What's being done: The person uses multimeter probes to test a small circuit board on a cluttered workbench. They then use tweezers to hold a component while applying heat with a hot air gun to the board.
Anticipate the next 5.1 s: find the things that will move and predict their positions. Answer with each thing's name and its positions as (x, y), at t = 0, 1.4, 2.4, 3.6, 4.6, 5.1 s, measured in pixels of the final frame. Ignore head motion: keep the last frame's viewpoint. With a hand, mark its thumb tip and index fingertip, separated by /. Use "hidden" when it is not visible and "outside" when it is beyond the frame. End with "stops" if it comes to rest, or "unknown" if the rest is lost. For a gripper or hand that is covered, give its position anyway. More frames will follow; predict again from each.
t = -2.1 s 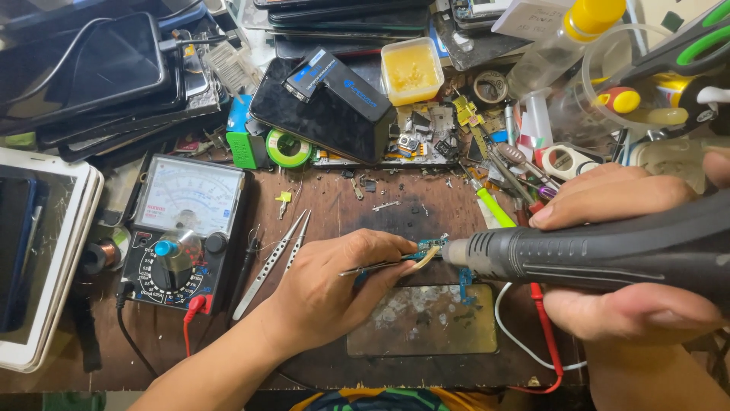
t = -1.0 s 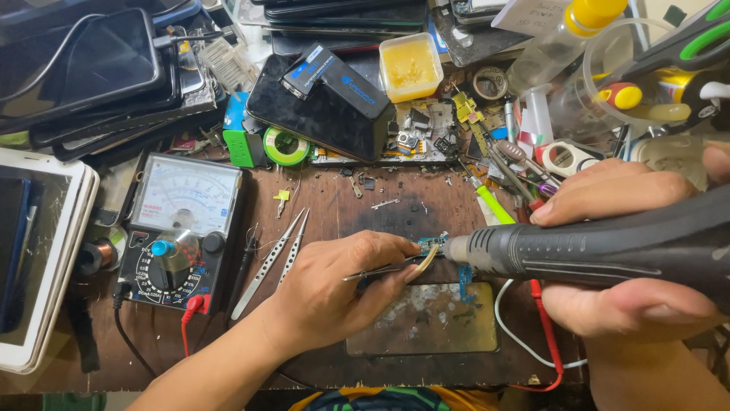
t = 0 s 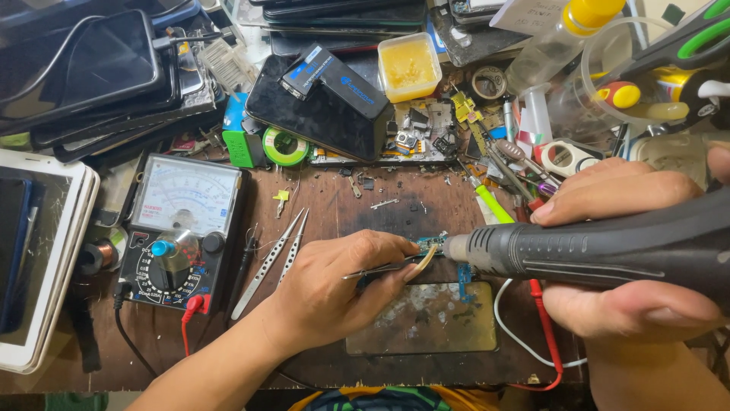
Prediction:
thin metal tweezers: (383, 268) (383, 272) (365, 273) (383, 275) stops
left hand: (410, 273)/(407, 251) (412, 275)/(408, 254) (402, 267)/(396, 257) (413, 277)/(407, 256) (412, 276)/(399, 266) (414, 278)/(402, 265)
right hand: (676, 316)/(681, 210) (663, 318)/(651, 278) (662, 325)/(608, 192) (669, 323)/(567, 218) (670, 313)/(553, 219) (666, 321)/(620, 252)

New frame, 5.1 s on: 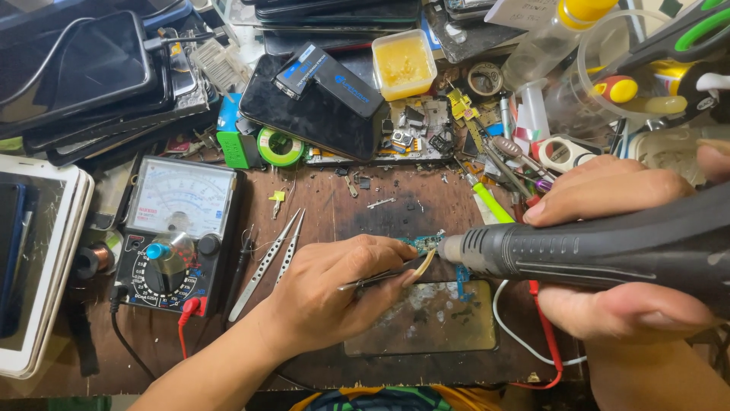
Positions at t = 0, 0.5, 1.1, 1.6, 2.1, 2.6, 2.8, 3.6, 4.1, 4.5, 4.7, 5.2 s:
thin metal tweezers: (380, 276) (379, 276) (381, 276) (380, 277) (381, 277) (381, 276) (381, 278) (374, 276) (381, 275) (381, 275) (380, 275) (333, 253)
left hand: (410, 278)/(398, 265) (411, 278)/(396, 265) (412, 277)/(397, 264) (411, 277)/(398, 265) (411, 278)/(399, 266) (411, 277)/(398, 267) (411, 278)/(399, 266) (407, 274)/(393, 265) (410, 276)/(398, 262) (409, 276)/(397, 264) (410, 276)/(398, 264) (375, 247)/(360, 236)
right hand: (663, 321)/(616, 251) (655, 315)/(627, 238) (674, 322)/(654, 186) (665, 320)/(650, 263) (672, 325)/(651, 233) (675, 322)/(636, 249) (677, 325)/(641, 238) (673, 325)/(572, 225) (668, 327)/(631, 269) (668, 325)/(629, 266) (661, 318)/(639, 270) (669, 319)/(590, 240)

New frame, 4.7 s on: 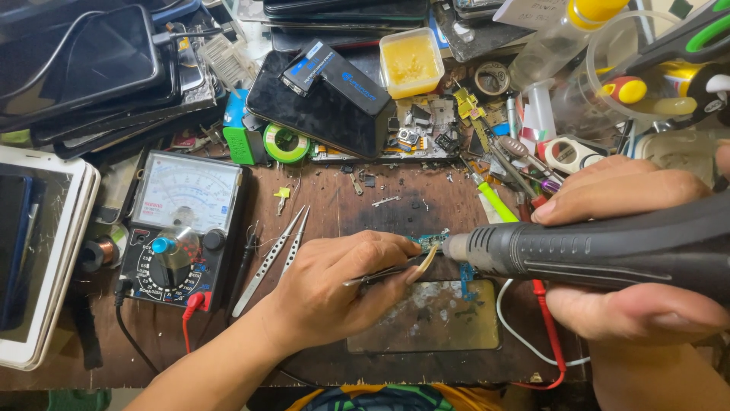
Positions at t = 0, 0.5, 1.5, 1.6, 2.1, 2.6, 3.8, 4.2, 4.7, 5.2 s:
black hot air gun: (607, 250) (603, 250) (598, 249) (599, 249) (634, 239) hidden (573, 160) (570, 162) (573, 162) (638, 197)
thin metal tweezers: (384, 273) (338, 250) (346, 252) (346, 252) (342, 248) (352, 250) (343, 244) (348, 247) (351, 248) (342, 243)
left hand: (415, 274)/(402, 262) (380, 245)/(366, 233) (386, 244)/(370, 236) (386, 244)/(371, 235) (380, 240)/(365, 233) (388, 248)/(375, 243) (376, 237)/(361, 238) (380, 242)/(366, 238) (384, 244)/(368, 241) (379, 235)/(361, 236)
right hand: (669, 319)/(649, 271) (678, 320)/(597, 241) (675, 323)/(614, 230) (677, 319)/(597, 230) (638, 282)/(633, 201) unknown

